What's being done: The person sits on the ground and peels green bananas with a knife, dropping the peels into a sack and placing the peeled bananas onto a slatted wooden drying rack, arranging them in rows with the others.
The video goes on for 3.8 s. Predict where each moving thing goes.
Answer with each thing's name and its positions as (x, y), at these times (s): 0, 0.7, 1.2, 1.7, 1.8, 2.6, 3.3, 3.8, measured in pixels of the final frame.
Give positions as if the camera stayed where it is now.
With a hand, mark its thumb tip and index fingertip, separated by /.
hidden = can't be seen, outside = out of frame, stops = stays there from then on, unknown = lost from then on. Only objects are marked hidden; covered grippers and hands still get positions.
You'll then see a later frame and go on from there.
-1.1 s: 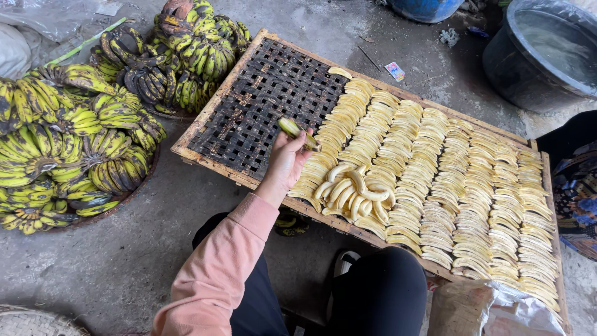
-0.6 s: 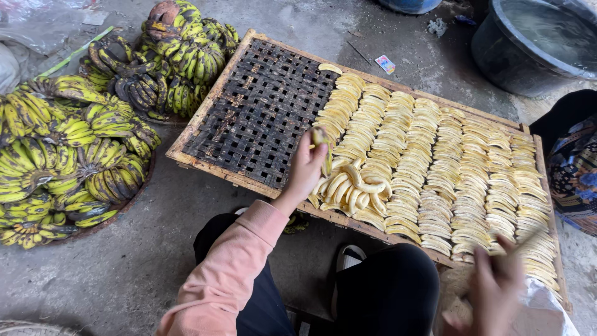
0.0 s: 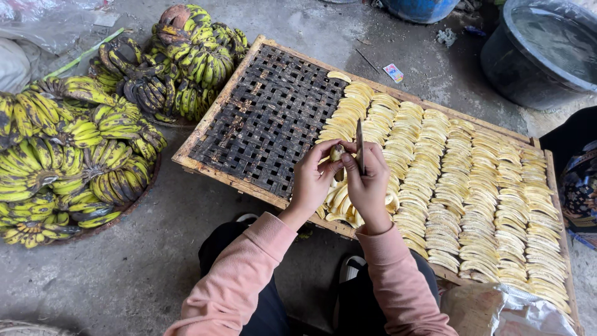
small banana: (336, 152) (287, 129) (302, 138) (328, 148) (322, 146) (343, 173) (350, 162) (322, 153)
kitchen knife with dark handle: (360, 147) (508, 217) (442, 182) (379, 149) (359, 134) (454, 144) (387, 142) (383, 148)
left hand: (342, 161)/(338, 142) (285, 128)/(273, 118) (311, 145)/(300, 128) (331, 150)/(320, 131) (324, 143)/(321, 131) (352, 185)/(352, 172) (351, 177)/(347, 151) (315, 142)/(326, 136)
right hand: (344, 155)/(346, 145) (485, 208)/(490, 208) (519, 301)/(534, 300) (361, 175)/(372, 159) (341, 161)/(346, 152) (417, 144)/(415, 137) (366, 151)/(358, 152) (369, 150)/(362, 160)

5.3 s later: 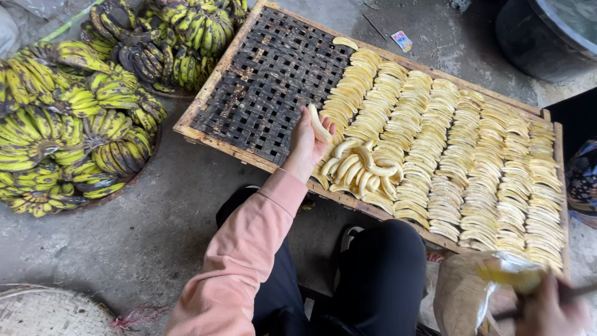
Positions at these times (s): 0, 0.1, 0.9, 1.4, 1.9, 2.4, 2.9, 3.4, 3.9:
small banana: (318, 124) (324, 125) (318, 113) (315, 126) (306, 127) (312, 133) (320, 148) (326, 151) (299, 145)
kitchen knife with dark handle: (562, 298) (564, 299) (583, 311) (335, 144) (314, 155) (315, 153) (315, 152) (321, 145) (378, 117)
green banana peel: (508, 276) (506, 283) (490, 330) hidden hidden hidden hidden hidden hidden
left hand: (310, 109)/(319, 109) (324, 116)/(326, 111) (324, 104)/(322, 94) (300, 101)/(310, 95) (286, 103)/(302, 101) (295, 110)/(307, 106) (312, 127)/(320, 121) (315, 123)/(335, 120) (290, 149)/(295, 140)
right hand: (552, 263)/(551, 264) (566, 292)/(568, 295) (577, 308)/(569, 301) (343, 161)/(339, 134) (320, 174)/(321, 146) (322, 171)/(324, 143) (323, 163)/(325, 137) (331, 156)/(332, 130) (379, 134)/(395, 105)

